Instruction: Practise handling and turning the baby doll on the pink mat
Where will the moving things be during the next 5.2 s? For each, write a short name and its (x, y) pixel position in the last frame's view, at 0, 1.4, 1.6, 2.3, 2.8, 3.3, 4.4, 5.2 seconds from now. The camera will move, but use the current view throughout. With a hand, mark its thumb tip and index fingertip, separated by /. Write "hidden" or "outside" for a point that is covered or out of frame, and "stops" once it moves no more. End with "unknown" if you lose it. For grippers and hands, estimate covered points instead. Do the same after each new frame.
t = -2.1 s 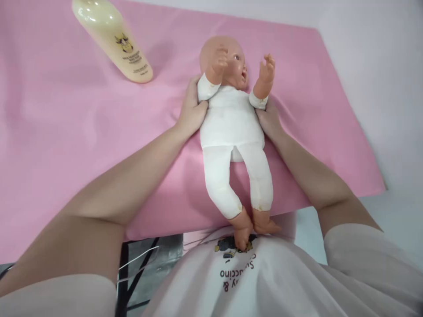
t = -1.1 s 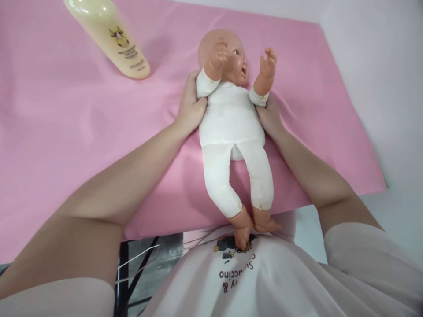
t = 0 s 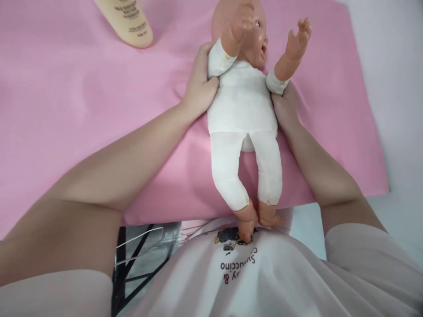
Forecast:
left hand: (217, 87)/(218, 48) (212, 85)/(222, 44) (214, 81)/(220, 41) (211, 79)/(218, 42) (212, 79)/(219, 38) (217, 85)/(222, 43) (209, 81)/(212, 46) (209, 91)/(213, 43)

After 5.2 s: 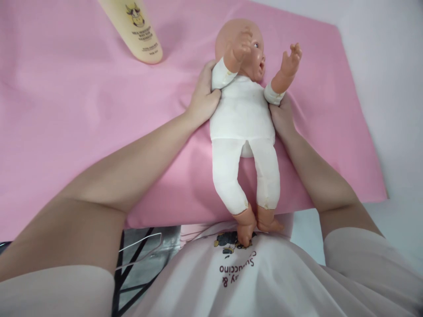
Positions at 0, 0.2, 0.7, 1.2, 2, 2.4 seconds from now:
left hand: (212, 101)/(216, 60) (212, 92)/(217, 63) (215, 95)/(221, 62) (215, 95)/(221, 62) (216, 95)/(221, 59) (218, 93)/(221, 60)

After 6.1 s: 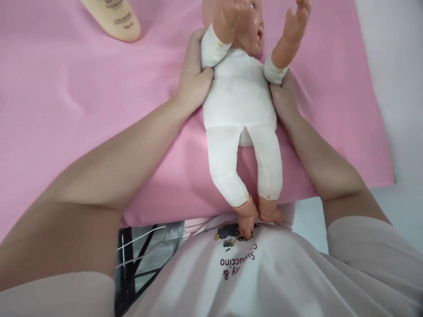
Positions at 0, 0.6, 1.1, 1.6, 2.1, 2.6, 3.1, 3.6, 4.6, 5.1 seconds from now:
left hand: (209, 79)/(212, 33) (213, 79)/(213, 35) (213, 79)/(212, 36) (211, 80)/(213, 36) (209, 81)/(214, 33) (209, 75)/(213, 32) (209, 73)/(214, 30) (208, 68)/(213, 26) (212, 77)/(214, 31) (210, 76)/(214, 32)

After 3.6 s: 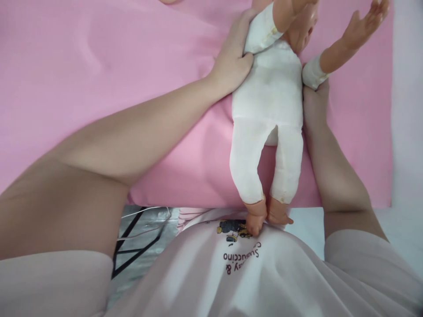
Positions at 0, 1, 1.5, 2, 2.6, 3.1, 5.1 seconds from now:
baby doll with white cloth body: (269, 93) (267, 96) (267, 96) (267, 95) (268, 94) (269, 96) (260, 105)
left hand: (238, 56)/(256, 12) (239, 66)/(256, 18) (238, 65)/(256, 18) (240, 64)/(256, 18) (237, 58)/(257, 13) (242, 56)/(258, 15) (250, 56)/(252, 34)
right hand: (297, 89)/(298, 73) (296, 89)/(297, 74) (296, 89)/(298, 73) (298, 89)/(298, 73) (298, 90)/(299, 74) (298, 89)/(297, 73) (295, 70)/(290, 65)

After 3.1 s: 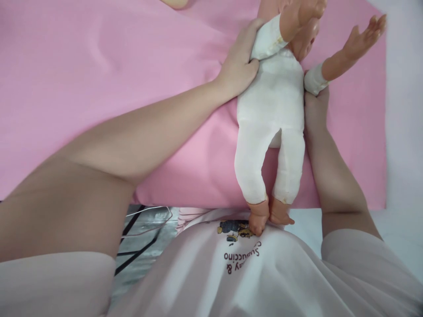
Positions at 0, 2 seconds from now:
baby doll with white cloth body: (272, 100) (262, 109)
left hand: (247, 61)/(264, 23) (255, 62)/(258, 41)
right hand: (299, 95)/(299, 79) (297, 76)/(292, 71)

